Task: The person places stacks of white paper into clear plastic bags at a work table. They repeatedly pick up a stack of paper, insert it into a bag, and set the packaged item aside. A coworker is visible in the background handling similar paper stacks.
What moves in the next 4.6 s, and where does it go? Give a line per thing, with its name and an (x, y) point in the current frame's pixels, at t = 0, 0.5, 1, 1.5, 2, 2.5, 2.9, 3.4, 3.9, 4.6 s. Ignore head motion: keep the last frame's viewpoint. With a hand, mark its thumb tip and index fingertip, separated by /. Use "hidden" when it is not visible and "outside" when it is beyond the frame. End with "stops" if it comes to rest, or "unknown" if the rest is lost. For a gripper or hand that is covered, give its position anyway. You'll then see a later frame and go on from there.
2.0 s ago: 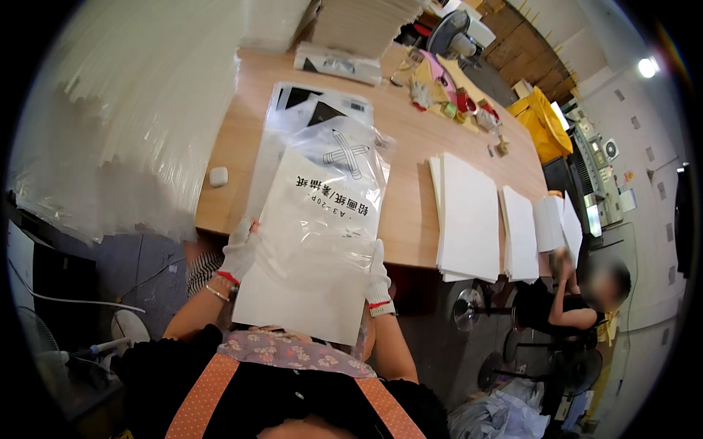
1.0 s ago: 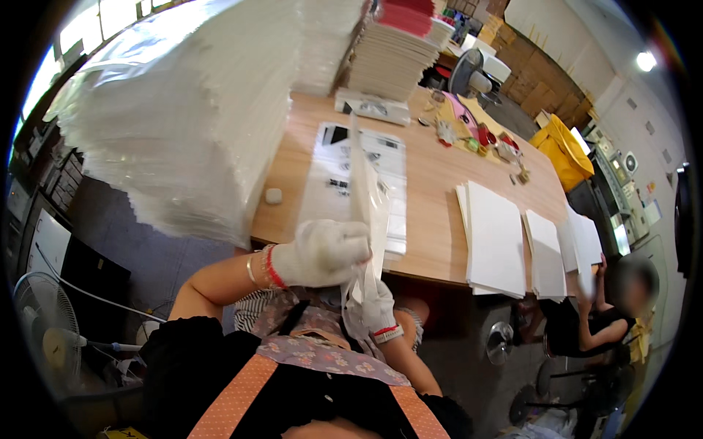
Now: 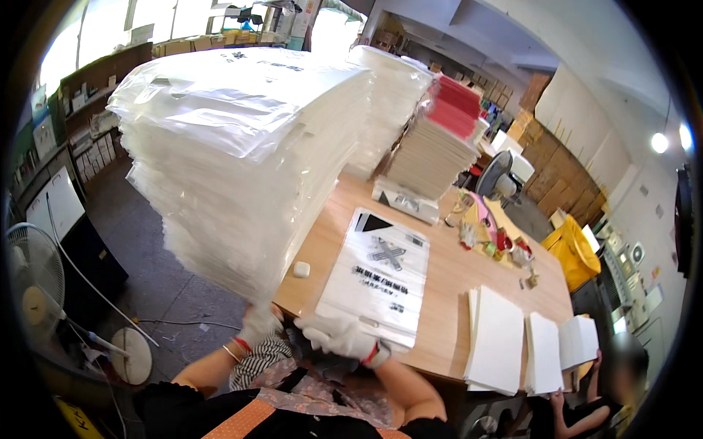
clear printed plastic bag: (379, 274) (382, 274) (395, 269) (395, 269) (398, 288) (388, 284) stops
stack of white paper: (497, 340) (497, 340) (497, 340) (497, 340) (497, 340) (501, 342) (501, 342) (500, 339) (500, 341) (468, 365)
left hand: (277, 312)/(276, 314) (371, 321)/(363, 315) (383, 293)/(376, 293) (412, 276)/(415, 272) (378, 287)/(385, 265) (398, 354)/(404, 349) (410, 393)/(415, 390) (396, 394)/(399, 391) (377, 395)/(380, 392) (430, 371)/(437, 369)
right hand: (308, 331)/(299, 324) (365, 387)/(358, 382) (388, 304)/(383, 301) (377, 290)/(388, 281) (459, 375)/(479, 360) (469, 372)/(487, 361) (476, 370)/(489, 360) (480, 366)/(491, 361) (464, 384)/(482, 366) (444, 397)/(446, 391)

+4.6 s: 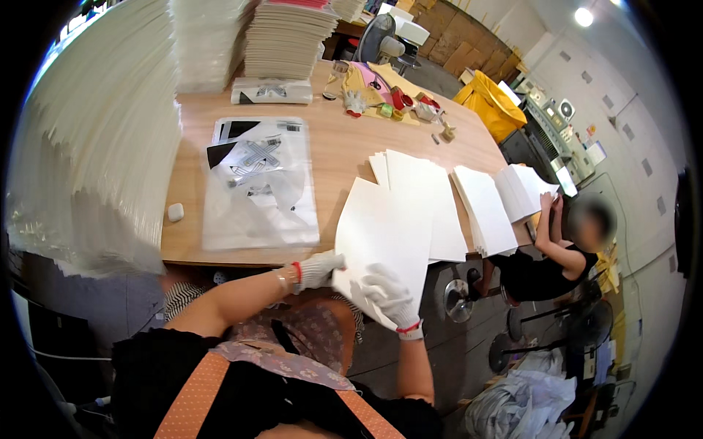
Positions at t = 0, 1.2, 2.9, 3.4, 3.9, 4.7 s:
clear printed plastic bag: (259, 184) (289, 191) (258, 163) hidden hidden hidden
stack of white paper: (384, 247) (303, 230) (229, 165) hidden hidden hidden
clear printed plastic bag: hidden (182, 203) (182, 203) (182, 203) (182, 203) (261, 192)
left hand: (347, 265)/(356, 259) (332, 250)/(334, 244) (194, 294)/(195, 278) unknown
right hand: (376, 289)/(375, 281) (323, 259)/(331, 248) (268, 246)/(261, 230) unknown

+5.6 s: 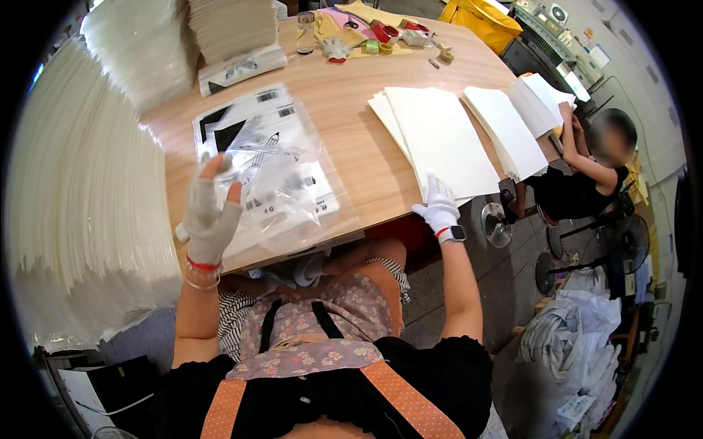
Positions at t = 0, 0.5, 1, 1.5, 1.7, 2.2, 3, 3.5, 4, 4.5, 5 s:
clear printed plastic bag: (280, 181) (274, 175) (274, 175) (270, 175) (287, 179) (293, 148) (298, 248) (290, 203) (290, 199) (273, 131) hidden
stack of white paper: (442, 143) (423, 184) (372, 221) (389, 203) (380, 208) (303, 196) (255, 272) (256, 218) (261, 217) (195, 174) hidden
left hand: (238, 187)/(226, 160) (369, 219)/(376, 217) (355, 289)/(347, 253) (294, 194)/(299, 183) (281, 142)/(290, 137) (351, 205)/(350, 186) (244, 336)/(242, 323) (251, 297)/(249, 289) (224, 241)/(235, 243) (189, 224)/(179, 217) unknown
right hand: (414, 203)/(428, 175) (386, 231)/(396, 226) (375, 248)/(374, 238) (398, 243)/(401, 234) (398, 261)/(399, 250) (346, 196)/(353, 189) (350, 309)/(347, 282) (368, 264)/(366, 250) (347, 237)/(343, 240) (304, 226)/(298, 213) unknown

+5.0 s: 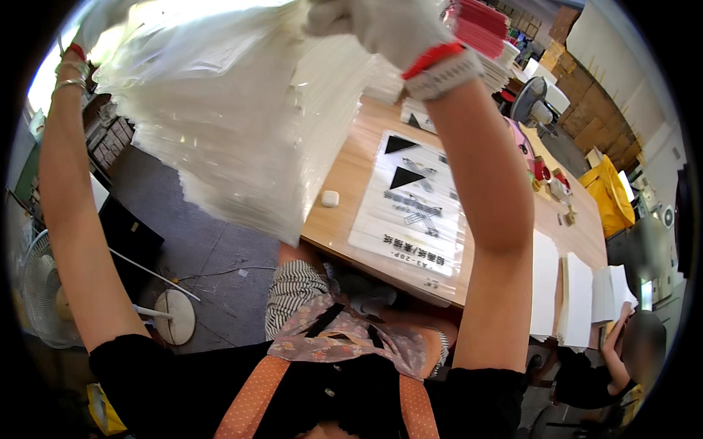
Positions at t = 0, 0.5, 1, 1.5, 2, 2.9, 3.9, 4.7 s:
clear printed plastic bag: (417, 225) (417, 225) (429, 206) (435, 208) (434, 201) (434, 212) (434, 212) (437, 218)
stack of white paper: (543, 283) (543, 283) (543, 283) (543, 283) (543, 283) (537, 282) (482, 303) (429, 258)
left hand: (122, 16)/(130, 11) (232, 212)/(231, 201) (413, 227)/(413, 212) (408, 252)/(402, 251) (417, 185)/(420, 184) (446, 301)/(455, 299) (448, 306)/(463, 278) (454, 295)/(462, 286)
right hand: outside (452, 189)/(432, 181) (455, 342)/(449, 341) (426, 287)/(418, 283) (422, 229)/(428, 220) (507, 327)/(519, 319) (458, 322)/(461, 315) (454, 293)/(463, 289)

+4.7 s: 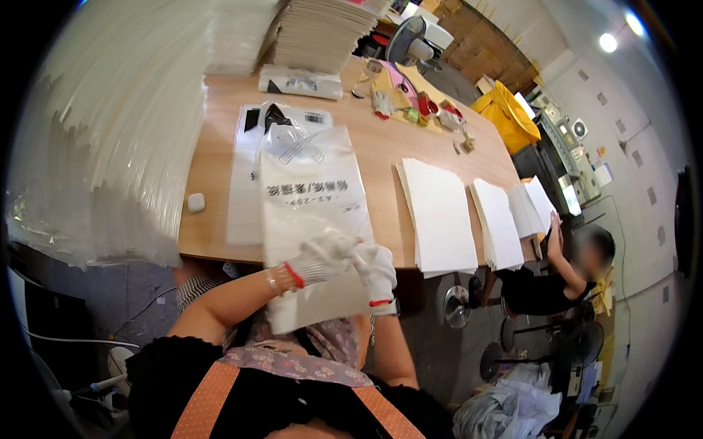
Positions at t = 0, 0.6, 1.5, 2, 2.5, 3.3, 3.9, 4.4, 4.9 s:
clear printed plastic bag: (311, 187) (294, 256) (289, 158) hidden hidden hidden hidden hidden hidden
stack of white paper: (316, 230) (295, 261) (283, 157) hidden hidden hidden hidden hidden hidden
clear printed plastic bag: (247, 176) (247, 176) (247, 176) (247, 176) (247, 176) (288, 182) (288, 181) (290, 176) (294, 175)
left hand: (354, 265)/(360, 251) (232, 308)/(228, 294) (270, 280)/(263, 274) unknown
right hand: (357, 257)/(366, 248) (338, 320)/(351, 296) (299, 254)/(305, 227) unknown

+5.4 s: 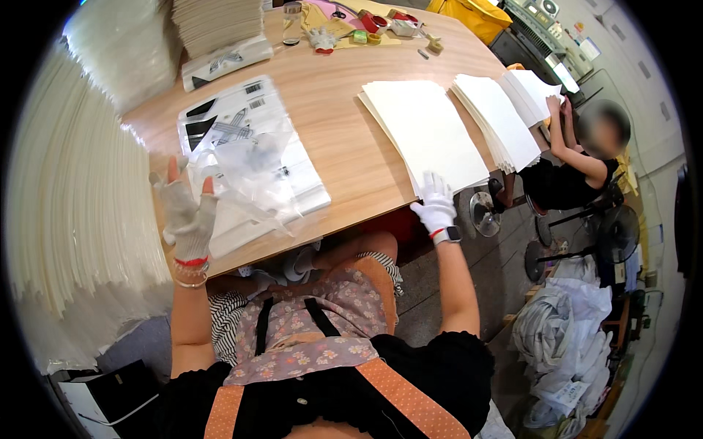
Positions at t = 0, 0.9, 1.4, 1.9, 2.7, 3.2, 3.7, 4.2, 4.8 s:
clear printed plastic bag: (247, 176) (241, 164) (241, 164) (245, 173) (277, 181) (283, 230) (280, 205) hidden hidden
stack of white paper: (426, 134) (391, 204) (354, 217) (325, 182) (283, 236) (272, 232) (265, 221) hidden hidden
left hand: (209, 180)/(186, 154) (348, 224)/(355, 221) (335, 265)/(333, 240) (233, 133)/(245, 127) (224, 241)/(222, 234) (246, 319)/(245, 310) (258, 286)/(252, 288) unknown
right hand: (412, 203)/(423, 175) (384, 248)/(383, 241) (357, 242)/(355, 231) (371, 248)/(369, 231) (335, 221)/(337, 205) (357, 294)/(352, 277) (321, 258)/(314, 250) unknown

